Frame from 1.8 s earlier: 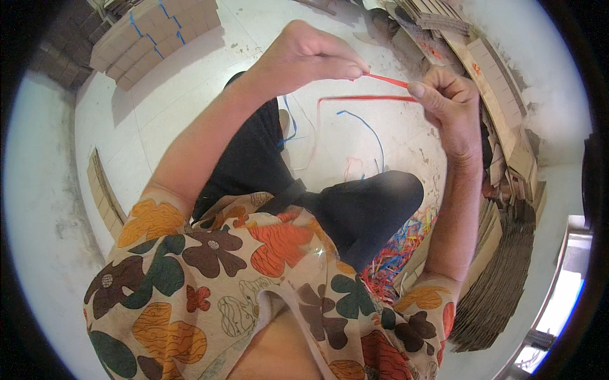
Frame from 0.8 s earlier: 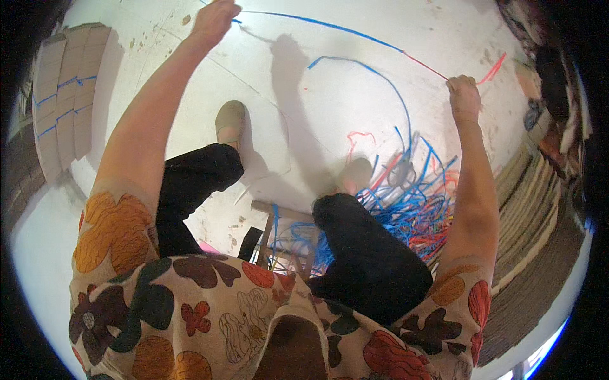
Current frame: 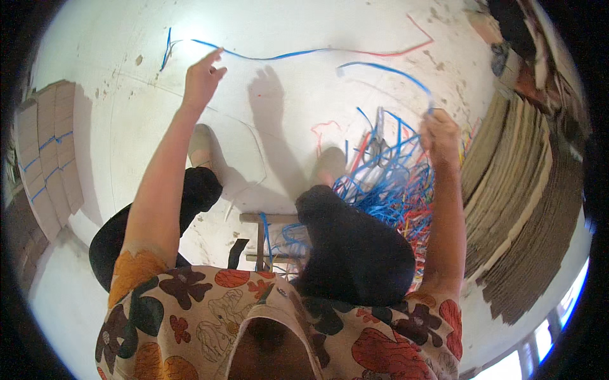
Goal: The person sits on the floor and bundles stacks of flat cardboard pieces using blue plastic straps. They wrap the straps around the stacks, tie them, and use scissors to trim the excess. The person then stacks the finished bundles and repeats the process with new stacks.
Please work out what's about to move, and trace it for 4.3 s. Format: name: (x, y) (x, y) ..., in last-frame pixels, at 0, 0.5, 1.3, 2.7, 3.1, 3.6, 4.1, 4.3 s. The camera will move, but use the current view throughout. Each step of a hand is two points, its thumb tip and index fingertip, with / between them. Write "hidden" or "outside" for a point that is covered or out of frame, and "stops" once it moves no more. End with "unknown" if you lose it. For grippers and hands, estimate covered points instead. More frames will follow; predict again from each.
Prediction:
blue plastic strap: (425, 90) (532, 299) (100, 50) (110, 156) (109, 154) (74, 174) outside outside
red plastic strap: hidden hidden hidden (468, 218) (514, 249) (540, 299) hidden hidden
left hand: (222, 70)/(221, 49) (459, 244)/(458, 216) unknown
right hand: (427, 117)/(425, 120) (554, 240)/(552, 237) (466, 226)/(464, 223) (479, 225)/(479, 223) (543, 283)/(545, 273) unknown

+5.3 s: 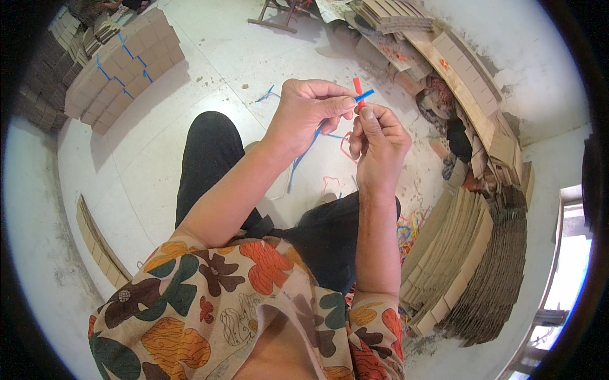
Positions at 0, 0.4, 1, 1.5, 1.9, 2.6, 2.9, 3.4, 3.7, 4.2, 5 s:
blue plastic strap: (304, 154) (318, 133) (283, 180) (313, 180) (322, 187) (336, 174) (328, 178) (324, 184) (331, 186) (323, 177) (307, 172)
red plastic strap: (344, 146) (342, 145) (365, 144) (369, 137) (368, 170) (366, 136) (268, 136) (367, 150) (359, 163) (398, 130) (372, 177)
left hand: (351, 102)/(355, 97) (351, 104)/(353, 94) (351, 110)/(349, 114) (369, 121)/(370, 131) (372, 150)/(367, 150) (362, 117)/(365, 123) (363, 119)/(365, 126) (353, 124)/(363, 131) (357, 135)/(360, 130) (343, 139)/(350, 138) (342, 134)/(346, 131)
right hand: (369, 109)/(359, 111) (366, 110)/(358, 110) (379, 140)/(377, 133) (375, 125)/(377, 119) (385, 137)/(382, 139) (375, 137)/(370, 145) (377, 125)/(372, 148) (372, 128)/(380, 152) (369, 133)/(376, 155) (362, 153)/(374, 166) (383, 177)/(376, 183)

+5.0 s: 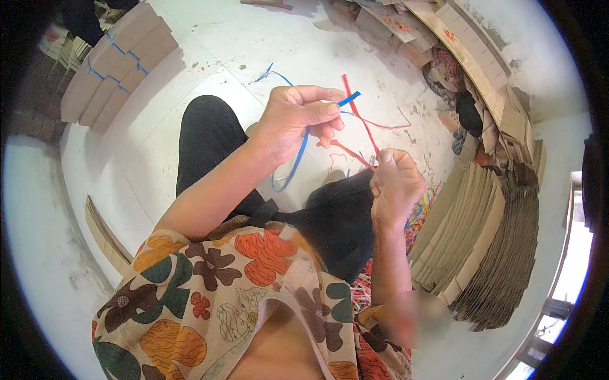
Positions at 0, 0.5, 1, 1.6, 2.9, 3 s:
blue plastic strap: (302, 150) (297, 145) (307, 164) (369, 127) (303, 155) (303, 153)
red plastic strap: (375, 152) (366, 157) (360, 132) (364, 149) (344, 118) (345, 117)
left hand: (338, 106)/(343, 102) (332, 102)/(333, 104) (360, 129)/(363, 131) (355, 123)/(353, 127) (335, 117)/(349, 109) (337, 116)/(349, 108)
right hand: (387, 152)/(380, 159) (374, 165)/(375, 159) (372, 119)/(377, 115) (392, 127)/(389, 132) (355, 103)/(377, 139) (355, 103)/(377, 138)

